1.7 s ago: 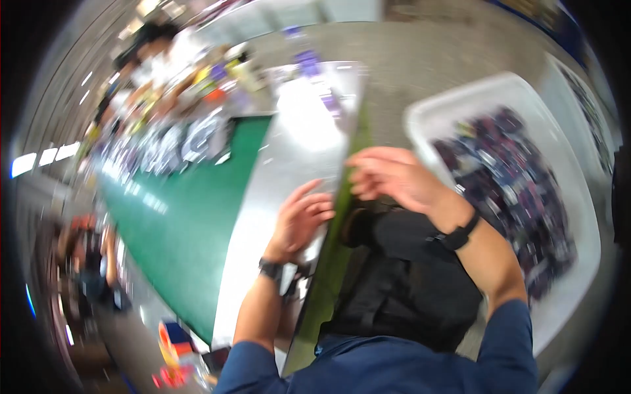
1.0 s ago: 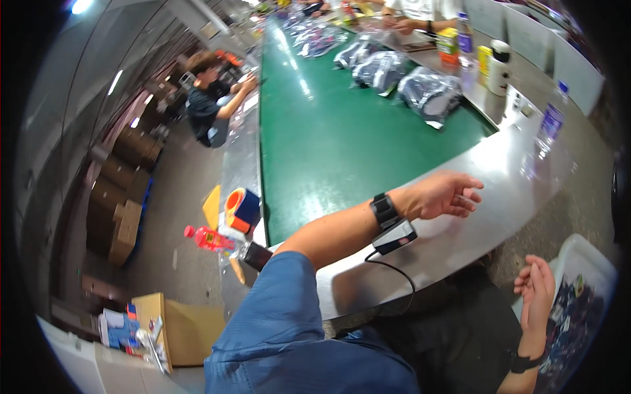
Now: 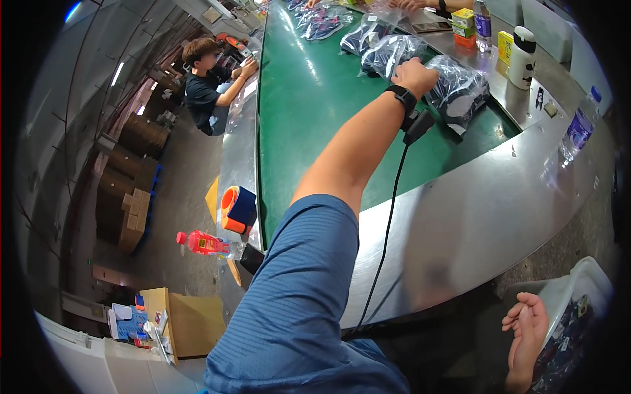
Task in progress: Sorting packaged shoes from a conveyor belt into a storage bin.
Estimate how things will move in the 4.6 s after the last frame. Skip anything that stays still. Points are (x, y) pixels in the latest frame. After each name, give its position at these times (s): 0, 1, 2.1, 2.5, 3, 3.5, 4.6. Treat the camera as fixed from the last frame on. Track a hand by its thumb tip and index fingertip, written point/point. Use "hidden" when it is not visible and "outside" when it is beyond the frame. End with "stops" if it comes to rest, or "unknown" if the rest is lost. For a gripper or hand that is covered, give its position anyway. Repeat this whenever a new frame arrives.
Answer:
bagged pair of navy and pink shoes: (456, 91) (463, 98) (508, 220) (520, 253) (517, 259) (526, 258) outside
left hand: (433, 72)/(420, 66) (447, 99)/(444, 98) (487, 209)/(488, 170) (501, 237)/(511, 201) (502, 246)/(509, 201) (500, 257)/(515, 197) (495, 312)/(514, 289)
right hand: (525, 305)/(522, 295) (525, 303)/(525, 291) (523, 283)/(525, 275) (525, 281)/(532, 265) (529, 295)/(534, 273) (531, 300)/(544, 273) unknown

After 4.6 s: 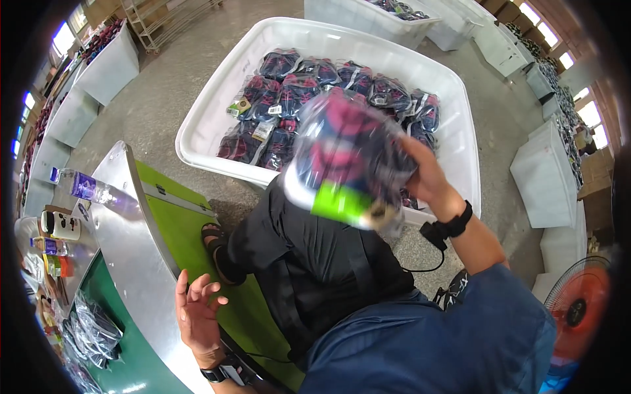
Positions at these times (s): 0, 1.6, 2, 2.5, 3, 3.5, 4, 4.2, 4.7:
bagged pair of navy and pink shoes: (350, 158) (386, 126) stops
bagged pair of navy and pink shoes: (98, 331) (108, 314) (116, 298) (153, 319) (150, 301) (199, 283) (234, 305) (252, 305) (391, 146)
left hand: (181, 312)/(184, 270) (104, 316)/(103, 322) (112, 316)/(118, 322) (150, 357)/(139, 349) (145, 335)/(140, 321) (174, 321)/(159, 289) (190, 329)/(187, 292) (201, 330)/(197, 287) (167, 316)/(177, 282)
right hand: (404, 138)/(384, 133) (195, 217)/(194, 227) (195, 227)/(194, 237) (195, 237)/(196, 247) (195, 238)/(195, 247) (190, 208)/(187, 219) (195, 273)/(204, 274) (219, 278)/(229, 274) (446, 134)/(430, 128)

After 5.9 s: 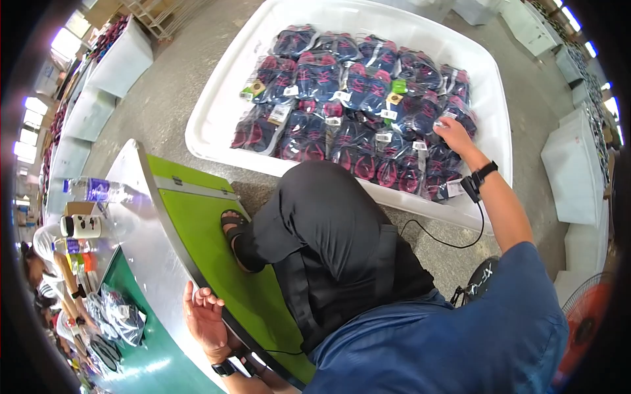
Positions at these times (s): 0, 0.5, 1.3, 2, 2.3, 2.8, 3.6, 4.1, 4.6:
bagged pair of navy and pink shoes: (125, 319) (125, 319) (125, 319) (125, 319) (134, 299) (136, 327) (207, 292) (343, 297) (461, 145)
left hand: (185, 311)/(188, 282) (207, 301)/(204, 275) (201, 295)/(198, 271) (99, 340)/(99, 334) (123, 321)/(133, 321) (160, 347)/(151, 346) (190, 318)/(178, 289) (293, 301)/(286, 245) (237, 263)/(249, 247)
right hand: (434, 128)/(440, 121) (383, 190)/(379, 178) (379, 181)/(376, 171) (380, 182)/(376, 171) (383, 182)/(380, 172) (382, 180)/(378, 171) (354, 180)/(345, 162) (331, 256)/(321, 240) (492, 161)/(487, 156)

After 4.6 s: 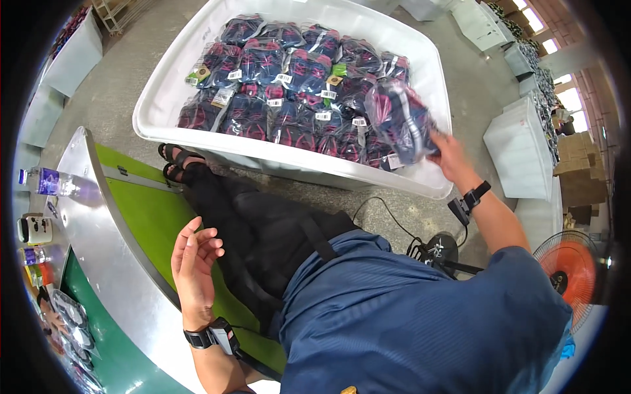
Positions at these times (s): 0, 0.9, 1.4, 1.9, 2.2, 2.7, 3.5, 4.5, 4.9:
bagged pair of navy and pink shoes: (401, 120) hidden hidden hidden hidden hidden hidden (391, 148) (391, 148)
bagged pair of navy and pink shoes: (71, 320) (71, 320) (71, 320) (71, 320) (72, 308) (79, 319) (120, 313) (135, 290) (142, 311)
left hand: (188, 234)/(199, 219) (200, 222)/(208, 212) (146, 296)/(155, 281) (89, 280)/(92, 269) (74, 291)/(66, 300) (90, 326)/(97, 348) (122, 347)/(119, 330) (144, 307)/(125, 285) (157, 309)/(130, 284)
right hand: (433, 132)/(427, 130) (298, 128)/(294, 122) (218, 142)/(209, 114) (221, 146)/(211, 116) (223, 153)/(210, 119) (222, 155)/(208, 119) (211, 152)/(203, 119) (165, 247)/(163, 250) (196, 262)/(176, 251)

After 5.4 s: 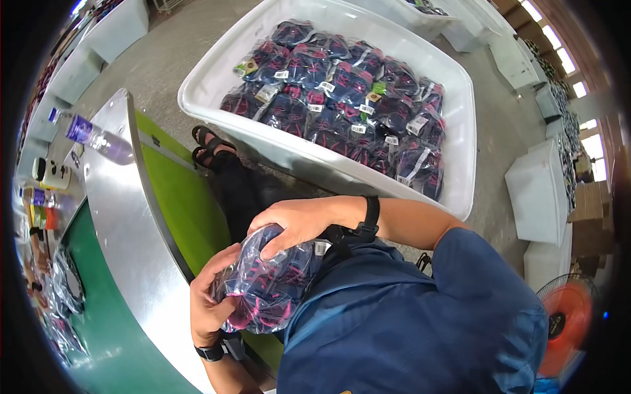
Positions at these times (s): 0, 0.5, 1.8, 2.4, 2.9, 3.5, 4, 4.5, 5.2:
bagged pair of navy and pink shoes: (271, 281) (363, 112) (376, 149) hidden hidden hidden hidden hidden hidden
bagged pair of navy and pink shoes: (67, 281) (67, 281) (67, 281) (67, 281) (72, 270) (78, 290) (91, 304) (96, 292) (114, 284)
left hand: (237, 299)/(238, 257) (190, 275)/(185, 247) (196, 271)/(188, 247) (136, 266)/(144, 249) (82, 269)/(72, 275) (106, 277)/(94, 272) (86, 300)/(82, 312) (97, 305)/(93, 330) (129, 333)/(122, 331)
right hand: (265, 257)/(253, 241) (413, 116)/(398, 112) (368, 156)/(357, 137) (234, 138)/(231, 107) (239, 144)/(230, 106) (239, 141)/(229, 104) (241, 137)/(230, 102) (236, 143)/(226, 105) (230, 145)/(224, 106)

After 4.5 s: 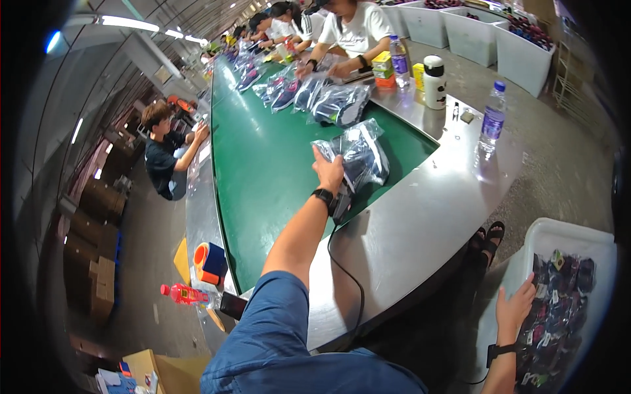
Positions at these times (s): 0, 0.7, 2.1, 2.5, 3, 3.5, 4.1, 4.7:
bagged pair of navy and pink shoes: (355, 158) (381, 195) (440, 384) (511, 377) (517, 367) (513, 366) hidden hidden
left hand: (341, 156)/(311, 145) (336, 210)/(330, 195) (427, 355)/(460, 333) (450, 305)/(462, 296) (449, 296)/(458, 293) (447, 294)/(456, 292) (448, 289)/(458, 287) (448, 237)/(459, 237)
right hand: (507, 290)/(536, 273) (507, 286)/(536, 271) (464, 362)/(467, 345) (523, 391)/(529, 379) (497, 390)/(501, 389) (500, 360)/(520, 344) (520, 290)/(530, 286) (516, 291)/(525, 293)

